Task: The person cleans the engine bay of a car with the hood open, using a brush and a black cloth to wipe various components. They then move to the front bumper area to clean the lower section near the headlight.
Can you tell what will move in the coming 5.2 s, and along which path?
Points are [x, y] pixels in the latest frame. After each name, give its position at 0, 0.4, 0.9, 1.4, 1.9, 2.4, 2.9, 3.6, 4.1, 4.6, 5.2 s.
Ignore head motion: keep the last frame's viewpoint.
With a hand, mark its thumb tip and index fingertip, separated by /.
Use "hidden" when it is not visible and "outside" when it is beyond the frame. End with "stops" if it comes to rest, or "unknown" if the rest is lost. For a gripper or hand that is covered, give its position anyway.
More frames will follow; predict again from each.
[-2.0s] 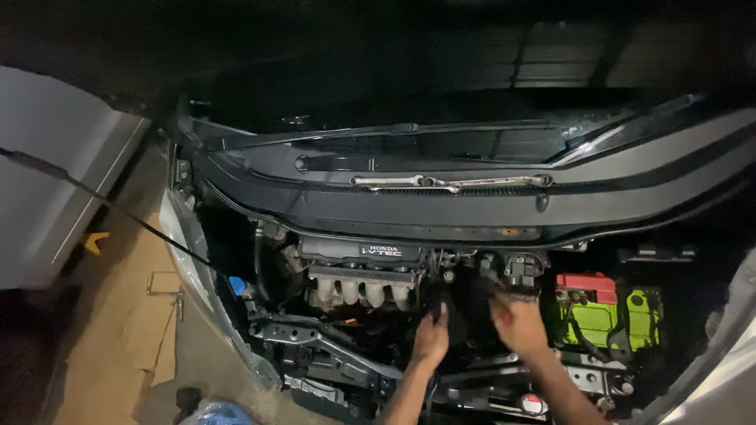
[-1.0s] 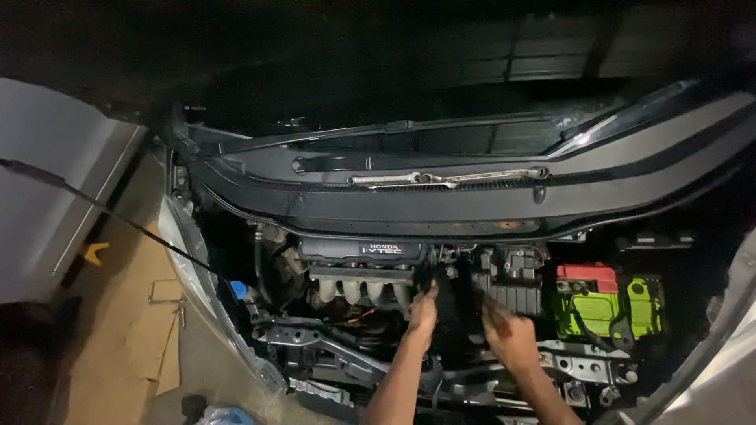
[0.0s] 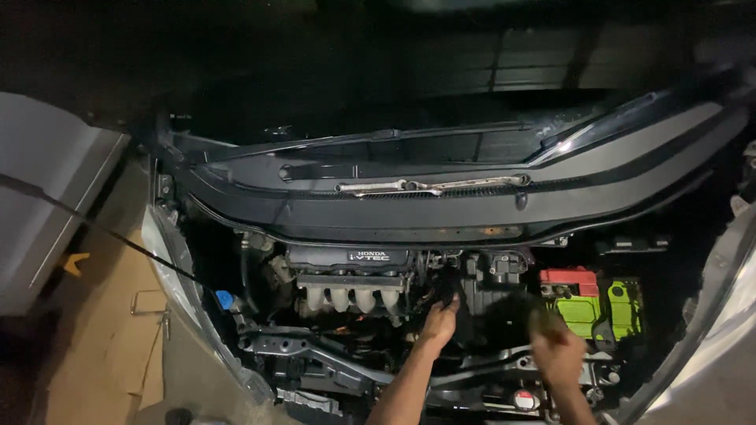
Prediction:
paintbrush with red-tipped wooden handle: [542, 320] [556, 320] [547, 310] [549, 300] [548, 299] [531, 311] [513, 302] [449, 304] [506, 347] [525, 335] [483, 265]
black cloth: [449, 293] [450, 291] [449, 292] [451, 291] [450, 293] [449, 295] [435, 322] [423, 322] [436, 330] [442, 336] [447, 335]
left hand: [456, 295]/[455, 301] [461, 296]/[455, 308] [465, 299]/[458, 314] [464, 298]/[458, 310] [463, 301]/[449, 311] [461, 299]/[446, 308] [414, 313]/[414, 321] [407, 321]/[412, 329] [415, 322]/[423, 329] [421, 327]/[426, 325] [434, 345]/[437, 334]
right hand: [533, 315]/[533, 341] [547, 311]/[548, 315] [538, 314]/[551, 333] [541, 305]/[543, 307] [539, 302]/[544, 310] [517, 314]/[523, 312] [502, 300]/[504, 293] [442, 313]/[447, 309] [507, 363]/[500, 342] [525, 347]/[515, 330] [473, 272]/[481, 273]

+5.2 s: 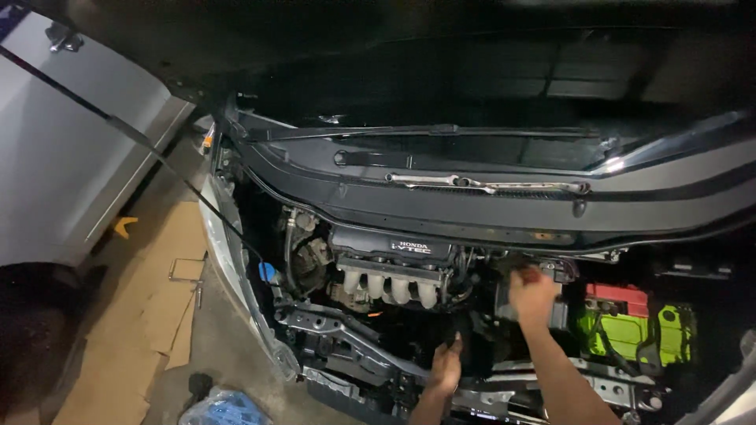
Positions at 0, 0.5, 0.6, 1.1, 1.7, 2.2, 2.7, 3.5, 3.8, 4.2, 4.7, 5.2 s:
paintbrush with red-tipped wooden handle: [520, 269] [563, 297] [556, 297] [597, 277] [579, 271] [576, 276] [595, 276] [584, 297] [575, 311] [566, 308] [555, 313] [577, 316]
black cloth: [472, 336] [484, 313] [499, 305] [502, 299] stops
left hand: [458, 344]/[462, 334] [469, 313]/[475, 314] [487, 306]/[488, 304] [519, 343]/[510, 314] [522, 339]/[505, 307] [524, 343]/[508, 308] [525, 337]/[508, 310] [524, 342]/[510, 327] [530, 341]/[509, 340] [528, 342]/[509, 320] [529, 346]/[516, 328] [529, 341]/[511, 334]
right hand: [509, 275]/[517, 277] [551, 289]/[550, 289] [550, 289]/[548, 286] [585, 268]/[595, 276] [572, 274]/[573, 279] [566, 269]/[564, 269] [580, 265]/[577, 275] [573, 302]/[572, 290] [575, 318]/[561, 307] [558, 312]/[548, 305] [560, 321]/[546, 307] [585, 341]/[570, 317]

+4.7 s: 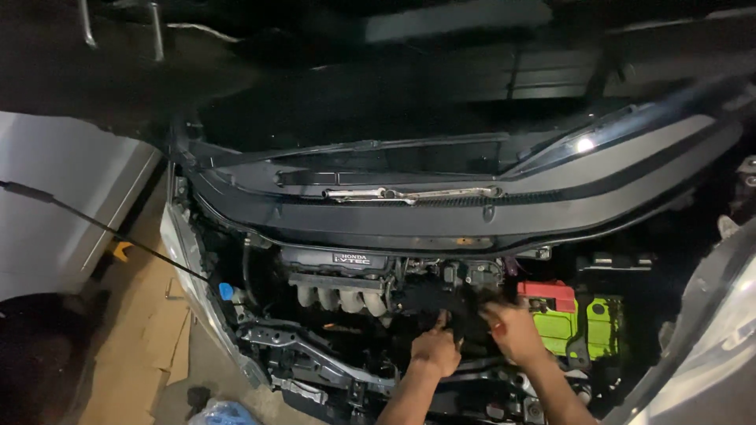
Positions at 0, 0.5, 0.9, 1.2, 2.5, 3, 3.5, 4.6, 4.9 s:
paintbrush with red-tipped wooden handle: [491, 314] [512, 316] [490, 327] [483, 324] [554, 388] [553, 385] [551, 382] [579, 403] [581, 409]
black cloth: [435, 303] [437, 304] [434, 305] [435, 310] [474, 298] [474, 302] [460, 296] [455, 334] [437, 307]
left hand: [459, 350]/[453, 332] [460, 345]/[449, 338] [453, 347]/[445, 327] [444, 329]/[434, 304] [494, 343]/[510, 320] [474, 341]/[499, 316] [465, 315]/[472, 301] [446, 337]/[436, 321] [438, 302]/[440, 309]
right hand: [495, 322]/[483, 309] [519, 340]/[505, 317] [479, 335]/[477, 324] [475, 324]/[475, 313] [549, 380]/[553, 378] unknown

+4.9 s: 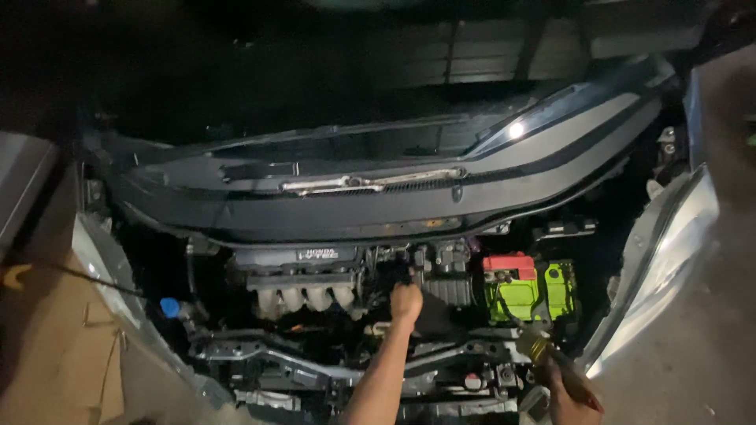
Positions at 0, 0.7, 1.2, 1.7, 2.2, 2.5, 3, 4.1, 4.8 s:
paintbrush with red-tipped wooden handle: [558, 366] [545, 365] [561, 374] [553, 369] [561, 375] [595, 337] [598, 230] [563, 261] [583, 258]
black cloth: [410, 292] [406, 282] [412, 270] [417, 262] [408, 275] [425, 326] [495, 290] [493, 281] [493, 282]
left hand: [411, 286]/[412, 294] [434, 300]/[414, 296] [434, 291]/[425, 275] [437, 294]/[426, 270] [419, 303]/[420, 289] [429, 345]/[422, 335] [536, 313]/[517, 307] stops
right hand: [552, 360]/[557, 362] [544, 361]/[551, 358] [560, 368]/[566, 363] [550, 366]/[552, 358] [559, 372]/[564, 376] [596, 335]/[593, 326] [604, 220]/[599, 229] [572, 276]/[553, 268] [588, 269]/[579, 268]

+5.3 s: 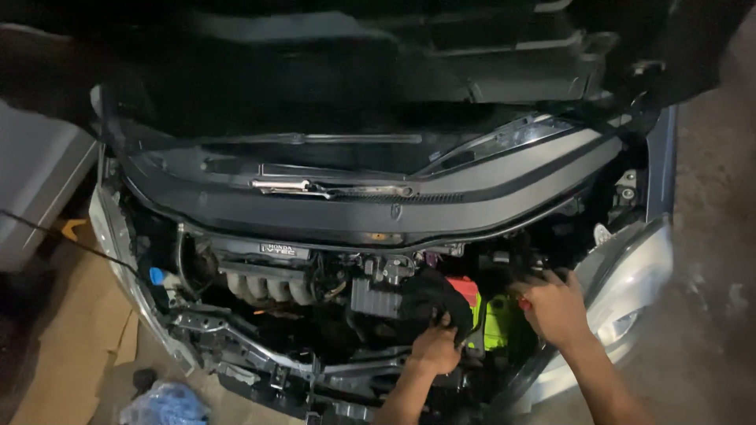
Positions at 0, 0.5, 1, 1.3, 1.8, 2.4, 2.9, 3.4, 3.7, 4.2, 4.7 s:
paintbrush with red-tipped wooden handle: [524, 283] [522, 279] [552, 257] [556, 252] [561, 248] [558, 251] [557, 249] [557, 249] [557, 250] [555, 249] [560, 241]
black cloth: [435, 302] [435, 306] [461, 275] [500, 256] [507, 245] [500, 267] [482, 275] [490, 260] [494, 258] [496, 253] [500, 245]
left hand: [463, 347]/[455, 333] [465, 347]/[456, 335] [485, 288]/[482, 298] [513, 291]/[507, 269] [508, 277]/[502, 266] [470, 286]/[465, 253] [489, 309]/[489, 307] [501, 281]/[489, 280] [509, 271]/[497, 282] [505, 268]/[511, 262] [511, 274]/[511, 264]
right hand: [529, 308]/[512, 291] [528, 295]/[520, 281] [547, 281]/[548, 263] [550, 275]/[549, 262] [553, 269]/[551, 258] [548, 277]/[553, 267] [548, 274]/[552, 257] [554, 266]/[550, 258] [554, 267]/[550, 258] [547, 280]/[553, 255] [552, 271]/[554, 250]

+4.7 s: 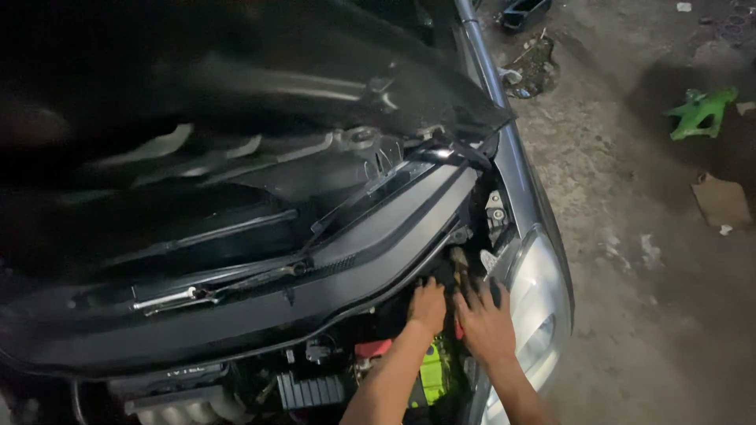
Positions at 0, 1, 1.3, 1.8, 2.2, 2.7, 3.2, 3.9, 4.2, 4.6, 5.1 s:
paintbrush with red-tipped wooden handle: [459, 277] [460, 281] [460, 280] [459, 286] [415, 341] [382, 349] [409, 358] [373, 360] [376, 376] [367, 373] [412, 379]
black cloth: [422, 283] [419, 306] [407, 328] [407, 336] outside [328, 403] [326, 419] [335, 421] outside [340, 419] outside
left hand: [439, 310]/[438, 299] [398, 338]/[407, 301] [392, 386]/[397, 359] [412, 385]/[402, 367] outside outside/[333, 416] outside outside outside outside outside
right hand: [461, 310]/[456, 289] [455, 310]/[456, 294] [454, 310]/[456, 293] [451, 308]/[456, 295] [408, 342]/[414, 345] [389, 369]/[394, 368] [408, 365]/[413, 361] [386, 375]/[375, 365] [397, 383]/[383, 373] [377, 396]/[366, 384] [409, 392]/[415, 380]

